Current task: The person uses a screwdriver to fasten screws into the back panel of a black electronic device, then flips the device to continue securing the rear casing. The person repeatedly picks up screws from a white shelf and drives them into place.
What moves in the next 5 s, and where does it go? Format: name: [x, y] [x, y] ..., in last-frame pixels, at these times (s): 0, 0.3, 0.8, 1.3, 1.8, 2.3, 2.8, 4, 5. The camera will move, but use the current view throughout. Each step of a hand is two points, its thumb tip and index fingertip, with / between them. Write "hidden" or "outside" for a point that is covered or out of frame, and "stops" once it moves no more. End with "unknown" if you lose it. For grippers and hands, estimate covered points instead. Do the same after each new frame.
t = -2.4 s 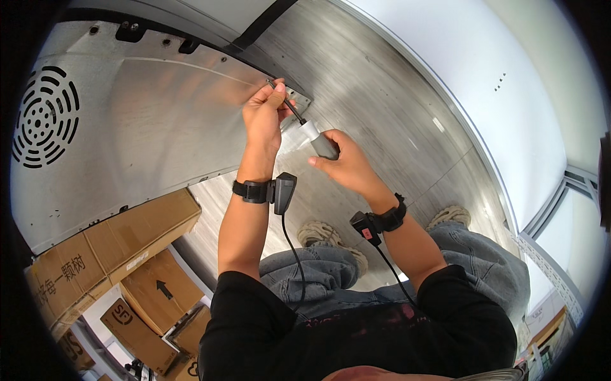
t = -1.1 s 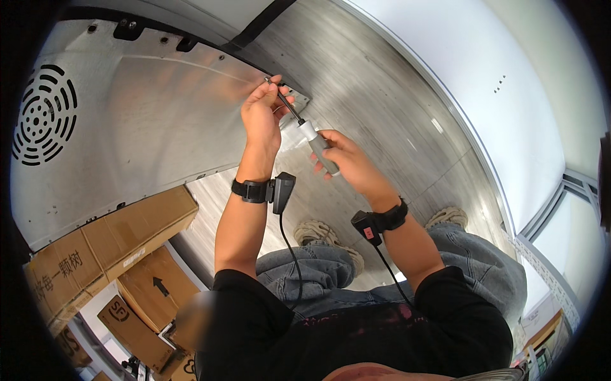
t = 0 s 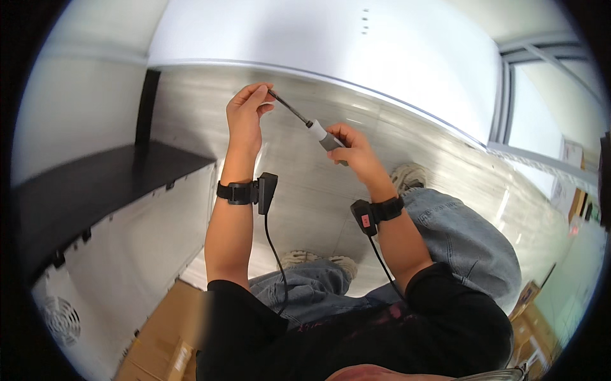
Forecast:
gray and white screwdriver: [318, 131] [372, 130] [376, 131] [334, 129] [246, 181] [234, 187] [235, 186] [236, 184] [239, 182]
small dark screw: [268, 90] [313, 64] [362, 40] [357, 47] stops
left hand: [261, 88]/[270, 88] [327, 47]/[330, 48] [351, 46]/[351, 45] [290, 81]/[297, 81] [209, 166]/[216, 157] [200, 171]/[204, 165] [201, 169]/[205, 164] [203, 167]/[203, 168] [202, 166]/[202, 169]
right hand: [326, 155]/[323, 138] [371, 149]/[370, 136] [375, 151]/[376, 139] [338, 150]/[336, 137] [262, 192]/[261, 180] [249, 193]/[248, 187] [251, 189]/[248, 188] [250, 200]/[250, 184] [254, 198]/[253, 180]

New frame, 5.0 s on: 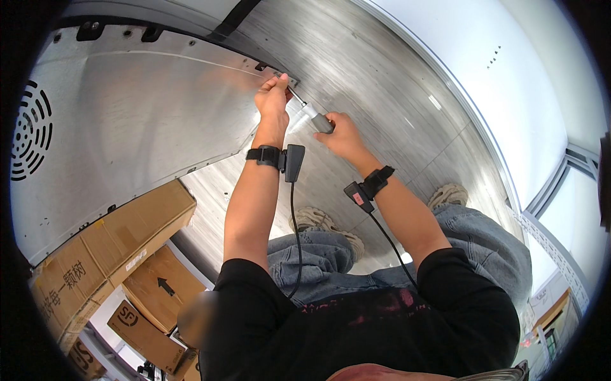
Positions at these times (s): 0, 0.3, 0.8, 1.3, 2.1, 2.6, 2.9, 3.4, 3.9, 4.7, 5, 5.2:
right hand: [317, 133]/[324, 116] [319, 130]/[318, 121] [320, 128]/[318, 118] [315, 133]/[318, 115] [312, 132]/[309, 134] [318, 129]/[325, 119] [317, 133]/[326, 119] [317, 133]/[316, 126] [317, 135]/[322, 122] [325, 125]/[321, 124] stops

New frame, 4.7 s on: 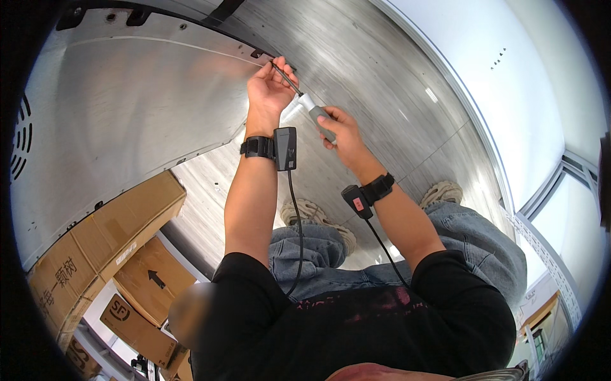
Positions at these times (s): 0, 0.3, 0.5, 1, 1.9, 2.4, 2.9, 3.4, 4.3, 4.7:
right hand: [321, 117]/[316, 115] [321, 116]/[316, 114] [322, 115]/[315, 115] [313, 120]/[318, 109] [314, 119]/[318, 104] stops

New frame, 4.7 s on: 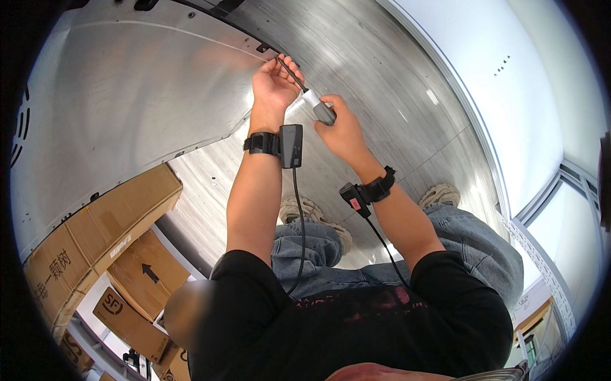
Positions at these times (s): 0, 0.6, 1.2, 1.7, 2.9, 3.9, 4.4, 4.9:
right hand: [317, 122]/[325, 101] [317, 115]/[320, 103] [314, 120]/[318, 107] [314, 115]/[319, 110] [321, 113]/[323, 100] [321, 114]/[321, 105] [327, 110]/[319, 105] [315, 118]/[318, 102]

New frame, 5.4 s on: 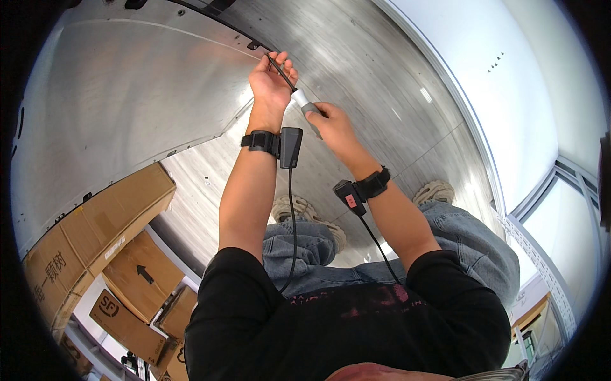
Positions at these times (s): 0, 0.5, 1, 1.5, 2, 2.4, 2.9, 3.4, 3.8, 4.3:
gray and white screwdriver: [300, 98] [301, 99] [300, 97] [298, 98] [299, 97] [294, 101] [305, 100] [356, 96] [399, 103] [449, 129]
small dark screw: [267, 55] [267, 53] [268, 56] [267, 55] [268, 56] [268, 57] [272, 53] [324, 35] [393, 41] [473, 64]
left hand: [265, 59]/[275, 55] [265, 59]/[276, 53] [266, 58]/[277, 52] [265, 59]/[276, 53] [266, 56]/[275, 55] [267, 58]/[275, 57] [270, 54]/[281, 50] [319, 36]/[330, 31] [386, 40]/[391, 40] [471, 67]/[464, 63]
right hand: [306, 116]/[311, 108] [311, 107]/[309, 108] [320, 103]/[304, 109] [307, 108]/[302, 104] [302, 113]/[307, 104] [302, 116]/[301, 106] [315, 115]/[313, 100] [370, 112]/[360, 92] [412, 119]/[402, 98] [447, 147]/[447, 130]

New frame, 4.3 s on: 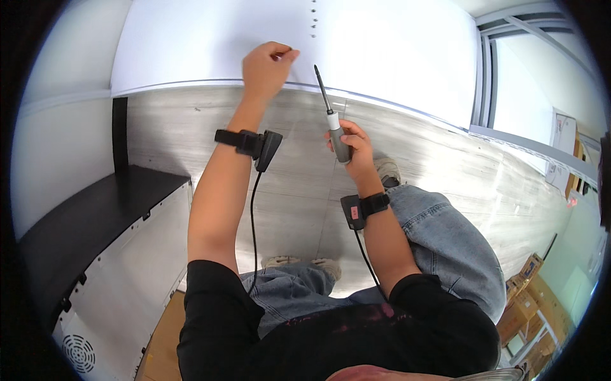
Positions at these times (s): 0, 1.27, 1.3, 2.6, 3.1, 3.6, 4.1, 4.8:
gray and white screwdriver: [333, 121] [274, 155] [264, 164] [218, 192] [218, 189] [222, 187] stops
small dark screw: [291, 50] [329, 41] stops
left hand: [294, 53]/[289, 54] [235, 131]/[235, 129] [228, 143]/[229, 140] [194, 180]/[193, 178] stops
right hand: [343, 139]/[333, 123] [286, 168]/[278, 155] [278, 175]/[270, 162] [234, 191]/[235, 194] [236, 187]/[236, 191] stops

